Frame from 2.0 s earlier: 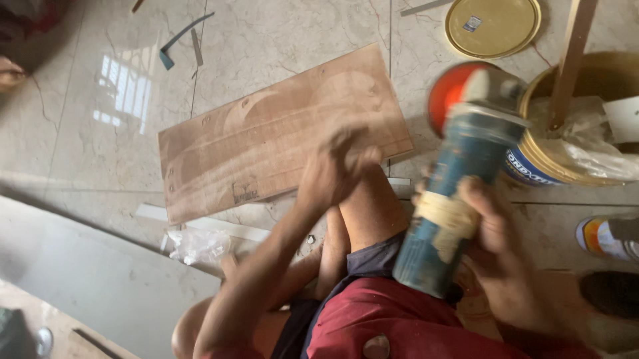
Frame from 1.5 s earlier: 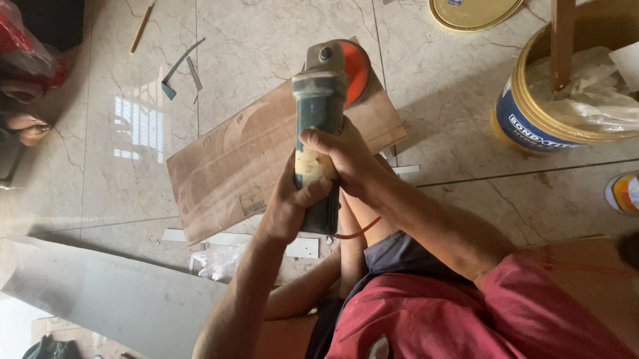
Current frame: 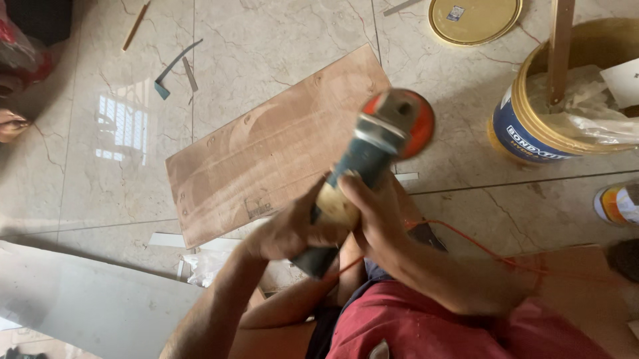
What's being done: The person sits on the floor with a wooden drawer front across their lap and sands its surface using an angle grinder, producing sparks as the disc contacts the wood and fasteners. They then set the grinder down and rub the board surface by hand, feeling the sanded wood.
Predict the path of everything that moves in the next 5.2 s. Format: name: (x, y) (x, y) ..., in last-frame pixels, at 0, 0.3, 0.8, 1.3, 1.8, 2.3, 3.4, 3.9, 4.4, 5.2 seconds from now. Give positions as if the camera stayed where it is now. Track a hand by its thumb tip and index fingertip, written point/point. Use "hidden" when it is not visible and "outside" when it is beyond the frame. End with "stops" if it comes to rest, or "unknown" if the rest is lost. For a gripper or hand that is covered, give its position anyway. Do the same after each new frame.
blue angle grinder: (357, 175) (452, 192) (527, 171) (528, 172) (495, 175) (481, 172) (499, 152) (470, 149) (328, 139) (201, 207)
left hand: (342, 237)/(336, 169) (389, 247)/(388, 185) (398, 110)/(382, 57) (414, 83)/(365, 43) (308, 102)/(273, 73) (287, 117)/(249, 95) (343, 86)/(312, 58) (249, 132)/(214, 125) (356, 208)/(318, 157) (223, 239)/(227, 221)
right hand: (347, 182)/(348, 164) (435, 215)/(420, 182) (510, 194)/(497, 155) (538, 187)/(504, 162) (509, 165)/(475, 142) (498, 182)/(467, 152) (506, 178)/(485, 140) (476, 173)/(453, 143) (327, 141)/(316, 146) (183, 206)/(188, 212)

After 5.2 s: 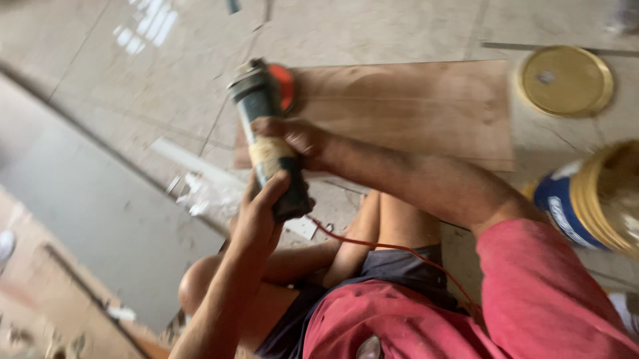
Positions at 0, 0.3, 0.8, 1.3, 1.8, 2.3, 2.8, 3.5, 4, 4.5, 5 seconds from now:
blue angle grinder: (265, 135) (334, 136) (568, 148) outside (603, 258) (533, 228) (499, 169) (498, 206) (497, 180) stops
wooden drawer: (377, 118) (377, 118) (377, 118) (377, 118) (377, 118) (377, 118) (377, 118) (377, 118) (377, 118) (365, 123) (362, 140)
left hand: (282, 175)/(284, 160) (349, 182)/(341, 156) (574, 207)/(541, 162) (537, 323)/(567, 266) (530, 336)/(526, 271) (499, 293)/(489, 275) (409, 274)/(411, 255) (402, 265)/(405, 253) (276, 189)/(275, 179) (248, 169)/(265, 175) (271, 189)/(280, 193)
right hand: (257, 125)/(251, 134) (332, 127)/(319, 126) (588, 139)/(547, 129) outside (568, 289)/(608, 247) (512, 248)/(511, 231) (472, 177)/(481, 178) (485, 162)/(503, 156) (511, 181)/(512, 169) (525, 132)/(531, 107) (530, 142)/(521, 113)

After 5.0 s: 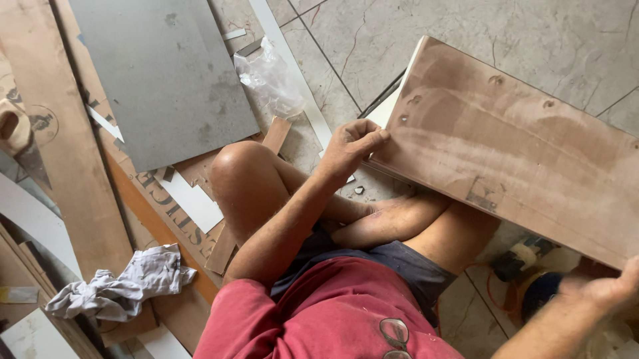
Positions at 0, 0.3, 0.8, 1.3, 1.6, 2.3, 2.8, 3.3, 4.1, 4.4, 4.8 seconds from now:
wooden drawer: (529, 160) (526, 151) (483, 148) (494, 164) stops
short wooden strip: (274, 142) (274, 142) (274, 142) (274, 142) (238, 203) (76, 237) (135, 331) stops
left hand: (385, 132)/(383, 140) (394, 127)/(388, 140) (405, 128)/(397, 142) (193, 177)/(190, 177) (252, 213)/(226, 196) (119, 241)/(85, 246) (237, 215)/(227, 207) (241, 296)/(237, 291) outside outside outside
right hand: (638, 264)/(634, 230) (623, 260)/outside (594, 238)/(613, 215) unknown

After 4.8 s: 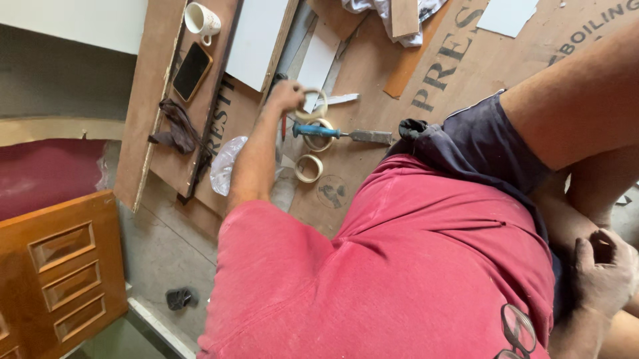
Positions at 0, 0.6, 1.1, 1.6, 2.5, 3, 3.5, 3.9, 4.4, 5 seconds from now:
masking tape roll: (310, 104) (307, 41) (307, 41) (307, 41) hidden hidden hidden hidden hidden hidden
blue-handled chisel: (342, 134) (345, 134) (308, 123) (312, 127) hidden hidden hidden hidden hidden hidden
left hand: (313, 100)/(312, 90) (337, 142)/(337, 118) (290, 116)/(292, 118) (341, 104)/(339, 93) outside outside outside outside outside outside
right hand: (584, 250)/(596, 242) (583, 245)/(595, 241) (583, 241)/(590, 232) (584, 243)/(596, 240) (603, 222)/(622, 215) (607, 214)/(627, 209) (596, 201)/(616, 194) (582, 193)/(603, 186) (585, 195)/(609, 189) (589, 192)/(616, 186)

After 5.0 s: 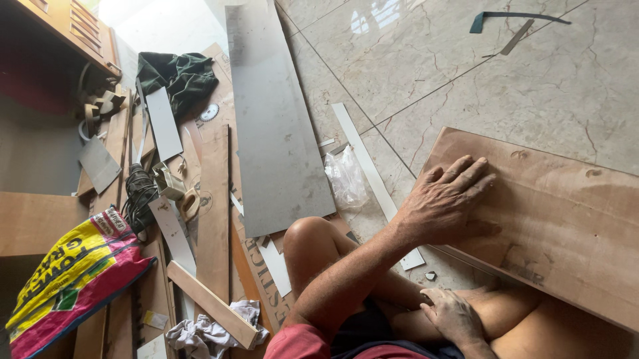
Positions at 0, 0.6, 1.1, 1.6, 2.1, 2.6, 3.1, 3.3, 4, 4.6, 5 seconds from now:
left hand: (495, 232)/(490, 173) (496, 233)/(491, 175) (494, 232)/(490, 176) (496, 232)/(490, 176) (495, 232)/(489, 175) (494, 231)/(489, 174) (493, 231)/(487, 175) (492, 229)/(488, 172) (483, 228)/(481, 173) (473, 224)/(474, 173) (474, 222)/(475, 171)
right hand: (422, 306)/(423, 289) (422, 305)/(422, 289) (422, 305)/(423, 289) (423, 306)/(423, 290) (423, 306)/(423, 290) (422, 305)/(423, 289) (422, 305)/(422, 288) (421, 303)/(421, 285) (419, 307)/(422, 295) (417, 309)/(426, 301) (413, 313)/(428, 305)

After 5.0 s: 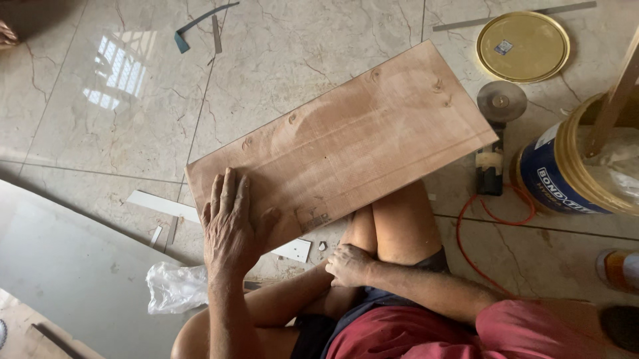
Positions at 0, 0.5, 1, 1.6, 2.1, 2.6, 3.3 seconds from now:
left hand: (276, 209)/(241, 175) (274, 208)/(240, 174) (277, 197)/(235, 162) (323, 220)/(289, 174) (444, 171)/(423, 98) (455, 161)/(436, 90) (388, 155)/(372, 95)
right hand: (331, 287)/(334, 270) (331, 286)/(331, 270) (319, 283)/(312, 267) (337, 310)/(335, 292) (331, 288)/(330, 273) (331, 288)/(329, 272) (328, 281)/(326, 274)

